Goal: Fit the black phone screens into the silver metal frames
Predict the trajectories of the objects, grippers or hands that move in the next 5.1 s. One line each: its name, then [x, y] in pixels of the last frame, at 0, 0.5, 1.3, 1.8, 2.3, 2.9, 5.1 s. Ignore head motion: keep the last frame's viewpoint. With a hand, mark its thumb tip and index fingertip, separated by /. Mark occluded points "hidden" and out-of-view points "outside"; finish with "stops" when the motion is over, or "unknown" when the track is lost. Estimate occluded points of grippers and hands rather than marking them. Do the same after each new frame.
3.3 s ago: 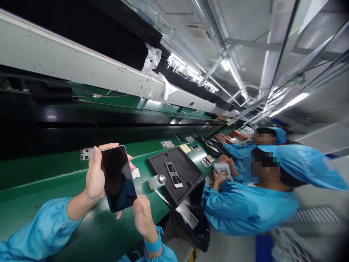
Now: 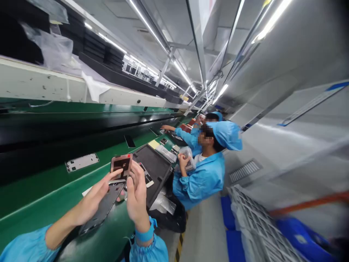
black phone screen: [121, 168] [108, 169] [66, 143] [96, 173] [108, 185] [77, 207] [25, 203]
silver metal phone frame: [103, 207] [115, 187] [75, 178] [83, 215] [94, 188] [87, 189] [64, 207]
left hand: [108, 179]/[122, 170] [112, 196]/[118, 166] [45, 144]/[79, 141] [68, 168]/[106, 167] [61, 151]/[86, 148] [33, 155]/[69, 144] [16, 224]/[46, 187]
right hand: [129, 176]/[128, 165] [120, 164]/[126, 158] [90, 213]/[89, 212] [122, 183]/[102, 188] [117, 211]/[116, 183] [96, 243]/[97, 198] outside/[85, 196]

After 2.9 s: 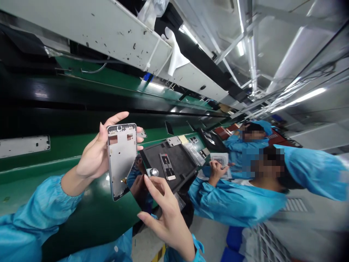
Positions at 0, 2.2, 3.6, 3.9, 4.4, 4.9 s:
black phone screen: [140, 183] [130, 187] [129, 175] [131, 178] [118, 167] [121, 160]
silver metal phone frame: [122, 160] [125, 172] [130, 175] [133, 177] [118, 168] [121, 161]
left hand: [108, 118]/[130, 115] [111, 188]/[127, 157] [135, 131]/[150, 144] [143, 139]/[151, 147] [98, 114]/[128, 125] [112, 117]/[125, 120]
right hand: [138, 214]/[143, 176] [115, 225]/[148, 176] [151, 143]/[142, 157] [146, 144]/[146, 162] [133, 200]/[122, 218] [119, 193]/[117, 213]

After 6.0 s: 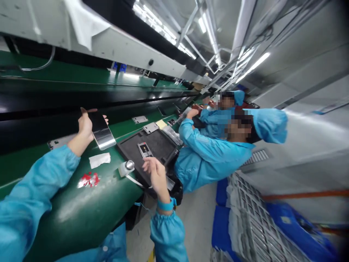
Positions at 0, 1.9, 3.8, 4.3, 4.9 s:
black phone screen: [101, 130] [136, 119] stops
black phone screen: [146, 151] [168, 149] hidden [98, 181] [75, 173]
silver metal phone frame: hidden [102, 135] [99, 129] [63, 249] [62, 194]
left hand: [79, 106]/[97, 111] [115, 152]/[106, 130] [84, 95]/[94, 93] [64, 206]/[101, 179] [65, 203]/[82, 173]
right hand: [148, 158]/[139, 162] [163, 149]/[164, 147] unknown

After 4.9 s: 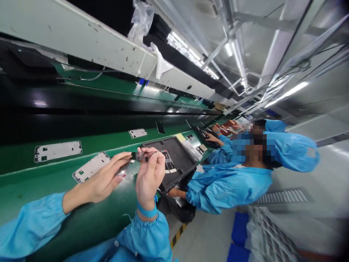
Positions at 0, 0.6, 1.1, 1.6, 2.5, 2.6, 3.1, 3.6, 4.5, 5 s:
black phone screen: [140, 155] [127, 140] [122, 162] [107, 174] [85, 168] [97, 177] [95, 169] hidden [80, 141] [67, 134]
silver metal phone frame: [124, 169] [100, 178] [95, 164] [85, 155] [97, 170] [101, 178] [97, 170] [87, 157] [86, 144] [70, 136]
left hand: [122, 177]/[133, 159] [99, 142]/[123, 144] [73, 129]/[101, 126] [60, 129]/[85, 122] [86, 134]/[109, 138] [93, 140]/[116, 148] [88, 134]/[102, 138] [66, 122]/[80, 125] [52, 100]/[81, 107] [46, 112]/[67, 119]
right hand: [155, 155]/[148, 156] [135, 161]/[124, 156] [130, 191]/[127, 165] [115, 200]/[117, 169] [116, 162]/[112, 147] [125, 153]/[111, 159] [114, 163]/[105, 177] [93, 181]/[97, 200] [167, 154]/[169, 159] [164, 163]/[171, 166]

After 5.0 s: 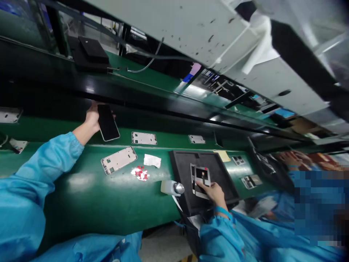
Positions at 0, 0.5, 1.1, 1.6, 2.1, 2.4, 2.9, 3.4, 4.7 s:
black phone screen: [107, 122] [132, 127] stops
silver metal phone frame: [119, 160] [119, 160] [116, 141] [121, 197] [146, 185] [124, 174] [116, 185] [120, 162] [116, 160]
black phone screen: [202, 180] [224, 190] [177, 186] [165, 177] [168, 168] [151, 137] [157, 151] [160, 178] [118, 161]
left hand: [93, 95]/[108, 105] [116, 134]/[110, 127] [106, 155]/[96, 119] [132, 158]/[154, 167] [140, 196]/[156, 174] [129, 157]/[142, 145] [116, 145]/[147, 149] [105, 129]/[122, 120] [115, 135]/[128, 129]
right hand: [195, 178]/[203, 185] [225, 188]/[217, 187] [183, 186]/[175, 177] [165, 177]/[161, 172] [185, 166]/[178, 163] [161, 166]/[155, 169] [154, 169]/[137, 164] [159, 204]/[154, 172] [110, 180]/[119, 153]

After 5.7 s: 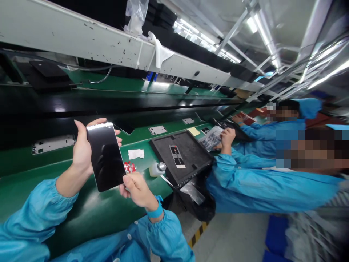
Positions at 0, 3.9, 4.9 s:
black phone screen: [106, 156] [138, 126] [138, 126]
black phone screen: [177, 156] hidden [164, 137]
silver metal phone frame: [53, 144] [173, 118] [150, 158]
left hand: [78, 117]/[105, 119] [178, 99]/[172, 106] [146, 164]/[157, 146]

